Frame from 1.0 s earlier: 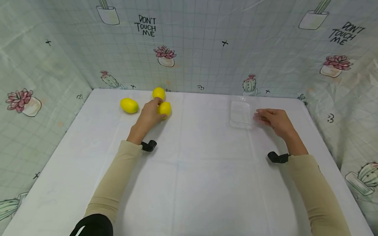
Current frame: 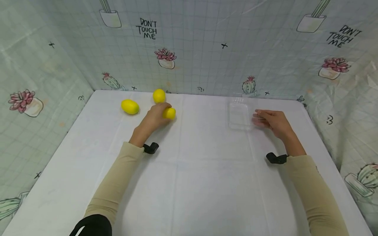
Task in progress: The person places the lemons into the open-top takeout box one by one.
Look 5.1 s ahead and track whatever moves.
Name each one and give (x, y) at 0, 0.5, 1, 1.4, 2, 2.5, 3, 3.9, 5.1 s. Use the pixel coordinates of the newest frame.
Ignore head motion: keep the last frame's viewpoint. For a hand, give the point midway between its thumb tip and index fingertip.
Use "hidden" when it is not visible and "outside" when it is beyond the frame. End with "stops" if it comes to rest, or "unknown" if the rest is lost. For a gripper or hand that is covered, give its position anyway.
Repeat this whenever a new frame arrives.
yellow lemon: (169, 113) (180, 109) (198, 108) (210, 106) (227, 99) (234, 94) (241, 94) (245, 99) (243, 102)
left hand: (169, 114) (181, 109) (200, 108) (213, 107) (230, 99) (236, 94) (245, 93) (248, 96) (239, 83)

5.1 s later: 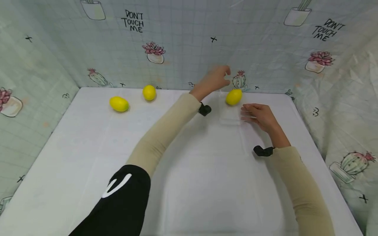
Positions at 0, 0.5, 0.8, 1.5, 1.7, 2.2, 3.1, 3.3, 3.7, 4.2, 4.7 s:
left hand: (229, 78) (185, 84) (176, 88) (156, 92) (150, 91) (145, 92) (149, 95) (150, 96) (151, 98) (150, 93) (156, 88)

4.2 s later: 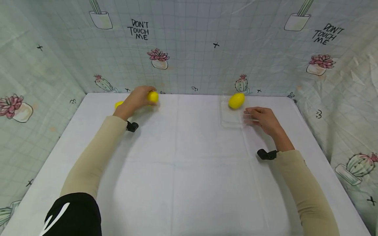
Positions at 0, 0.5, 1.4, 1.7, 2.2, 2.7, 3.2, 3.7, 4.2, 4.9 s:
yellow lemon: (152, 98) (158, 95) (169, 94) (172, 95) (177, 96) (184, 96) (197, 95) (205, 96) (209, 93) (220, 88)
left hand: (155, 97) (160, 93) (172, 92) (176, 92) (181, 94) (188, 96) (201, 95) (209, 96) (214, 92) (224, 86)

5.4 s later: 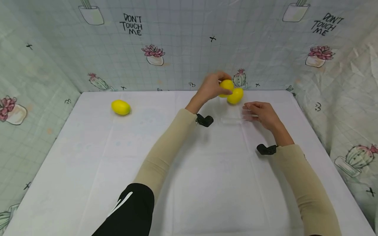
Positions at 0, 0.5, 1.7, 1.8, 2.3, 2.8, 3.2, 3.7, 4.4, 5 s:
yellow lemon: (226, 88) (235, 90) (238, 107) stops
left hand: (231, 86) (239, 90) (241, 102) (241, 101) (221, 89) (179, 106) (139, 104) (116, 101) (119, 108) (119, 110)

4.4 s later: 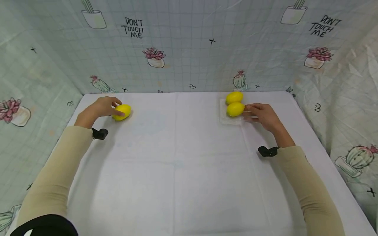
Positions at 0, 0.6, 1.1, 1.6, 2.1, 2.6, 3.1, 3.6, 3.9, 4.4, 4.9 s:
yellow lemon: (122, 112) (123, 112) (123, 113) (136, 110) (148, 107) (157, 106) (165, 106) (171, 103) (178, 102) (193, 100) (207, 96)
left hand: (120, 109) (120, 111) (121, 113) (136, 111) (148, 107) (158, 108) (166, 106) (172, 104) (179, 103) (195, 100) (210, 96)

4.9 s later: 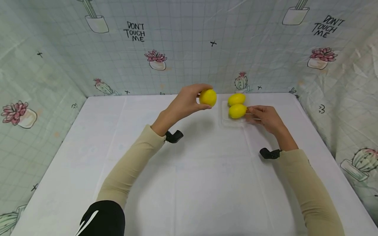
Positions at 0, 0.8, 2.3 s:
yellow lemon: (208, 98) (227, 92) (229, 105)
left hand: (210, 98) (230, 95) (232, 103)

